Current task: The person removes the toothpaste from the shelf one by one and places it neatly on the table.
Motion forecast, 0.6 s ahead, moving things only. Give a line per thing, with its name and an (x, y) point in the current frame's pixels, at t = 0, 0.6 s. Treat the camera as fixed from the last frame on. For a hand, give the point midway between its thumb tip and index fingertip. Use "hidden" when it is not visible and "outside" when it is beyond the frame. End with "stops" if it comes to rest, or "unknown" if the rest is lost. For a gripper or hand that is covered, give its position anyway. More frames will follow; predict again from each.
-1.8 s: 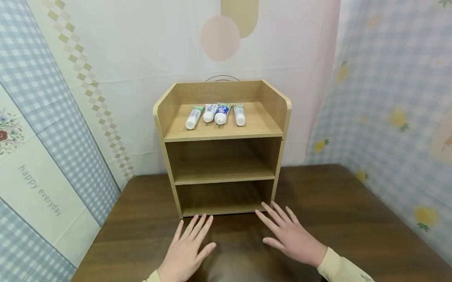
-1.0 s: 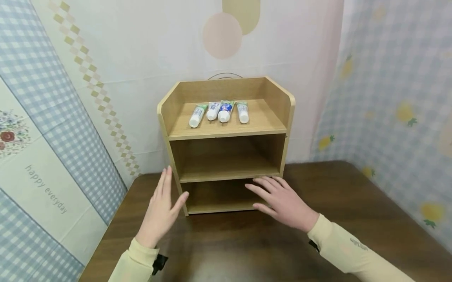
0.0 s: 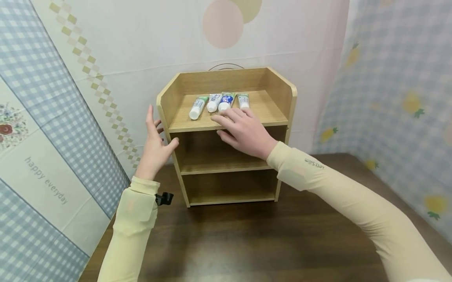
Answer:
left hand: (166, 123) (173, 106)
right hand: (217, 126) (201, 111)

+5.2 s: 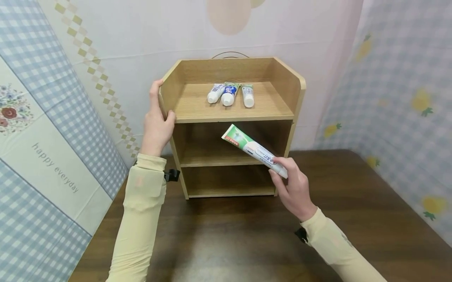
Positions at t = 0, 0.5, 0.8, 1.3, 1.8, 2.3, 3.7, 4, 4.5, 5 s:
white and green toothpaste tube: (255, 150) (262, 165) (256, 174) hidden hidden (292, 181) (285, 185) (280, 186) stops
right hand: (275, 165) (286, 176) (286, 183) (298, 192) (317, 199) (326, 205) (315, 201) (309, 197) (301, 197) (299, 198)

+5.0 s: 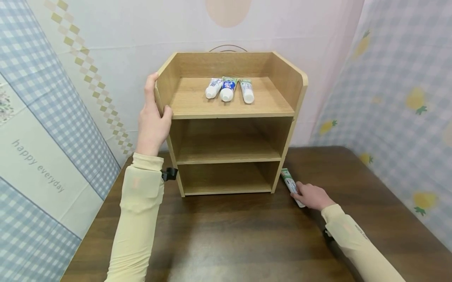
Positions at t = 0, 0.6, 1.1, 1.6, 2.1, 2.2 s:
right hand: (297, 195) (298, 191) (283, 194) (266, 184) (256, 153) (254, 147)

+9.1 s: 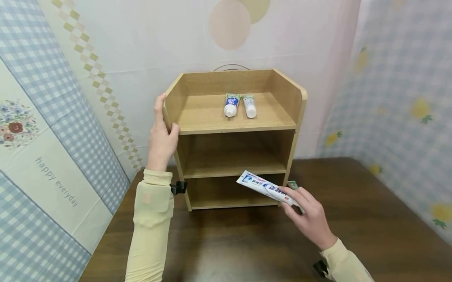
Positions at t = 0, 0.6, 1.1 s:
white toothpaste tube with blue lettering: (268, 189) (272, 198) (288, 204)
right hand: (283, 196) (287, 204) (304, 210)

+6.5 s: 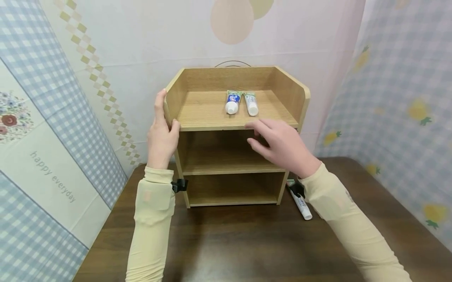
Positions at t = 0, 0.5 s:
right hand: (249, 134) (235, 115)

